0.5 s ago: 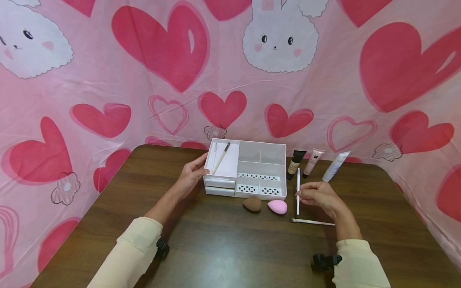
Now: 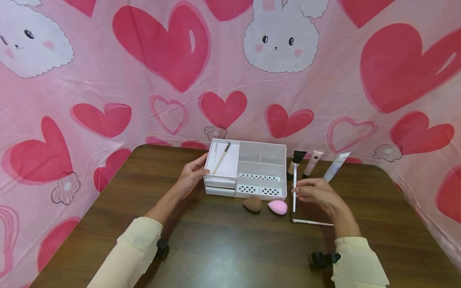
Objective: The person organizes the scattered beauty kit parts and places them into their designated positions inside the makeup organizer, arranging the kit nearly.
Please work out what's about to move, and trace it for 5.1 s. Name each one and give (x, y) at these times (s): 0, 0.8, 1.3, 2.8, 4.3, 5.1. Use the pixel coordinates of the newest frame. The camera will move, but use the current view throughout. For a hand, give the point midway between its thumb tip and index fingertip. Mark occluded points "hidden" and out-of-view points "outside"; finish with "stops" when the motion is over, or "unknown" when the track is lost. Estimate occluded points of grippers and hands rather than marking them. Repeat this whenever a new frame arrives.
white cosmetic pencil with lilac tip: (295, 188) (288, 182) (284, 178) (275, 172) (257, 165) (250, 162)
right hand: (294, 189) (289, 182) (285, 178) (276, 173) (258, 165) (250, 163)

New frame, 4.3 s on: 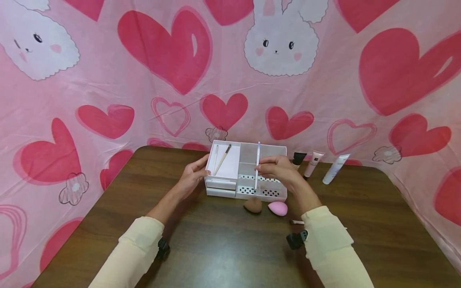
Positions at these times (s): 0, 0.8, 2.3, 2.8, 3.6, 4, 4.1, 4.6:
white cosmetic pencil with lilac tip: (257, 166) (251, 162) (236, 156) (236, 156) (235, 156) (236, 157) (236, 157) (232, 161)
right hand: (258, 166) (250, 164) (236, 156) stops

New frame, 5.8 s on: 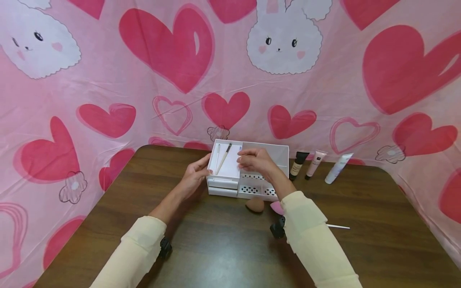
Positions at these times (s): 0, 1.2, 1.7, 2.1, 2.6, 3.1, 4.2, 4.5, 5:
white makeup brush with dark bristles: (333, 226) (333, 226) (333, 226) (333, 226) (333, 226) (317, 224) (321, 223) stops
right hand: (238, 157) (267, 176) (287, 186) (298, 196) (310, 212) (318, 227) (321, 228) (319, 225) (314, 221)

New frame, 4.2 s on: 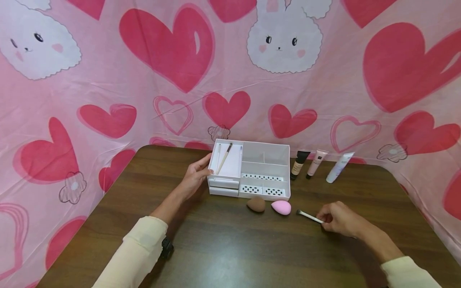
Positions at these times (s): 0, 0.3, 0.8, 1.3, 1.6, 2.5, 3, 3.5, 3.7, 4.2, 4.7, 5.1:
white makeup brush with dark bristles: (322, 222) (324, 222) (321, 219) (316, 217) (312, 211) (296, 189) (284, 179) (276, 172) (273, 169) (266, 167) (264, 174) (263, 176)
right hand: (322, 227) (320, 224) (315, 220) (312, 215) (308, 209) (294, 188) (282, 178) (274, 171) (271, 168) (263, 167) (263, 173) (261, 177)

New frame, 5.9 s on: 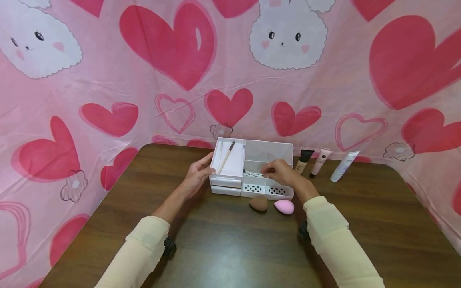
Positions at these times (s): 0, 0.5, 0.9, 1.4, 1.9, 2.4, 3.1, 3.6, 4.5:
brown makeup sponge: (259, 204) (259, 204) (259, 204) (259, 204) (259, 203) (258, 201) (258, 184) stops
right hand: (263, 177) (266, 173) (267, 183) (264, 204) (263, 207) (263, 204) (263, 187) stops

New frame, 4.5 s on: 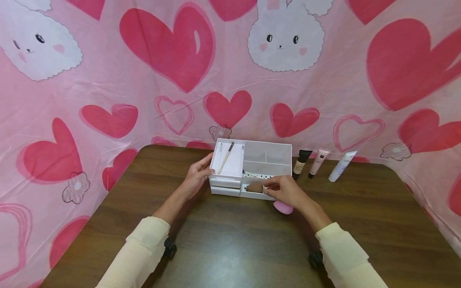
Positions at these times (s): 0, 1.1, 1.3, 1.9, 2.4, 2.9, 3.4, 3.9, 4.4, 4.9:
pink makeup sponge: (283, 208) (283, 206) (284, 206) (283, 202) (282, 188) (279, 188) stops
right hand: (264, 190) (285, 207) (286, 209) (287, 205) (285, 189) (282, 190) (294, 185) (344, 165) (353, 151) (349, 154)

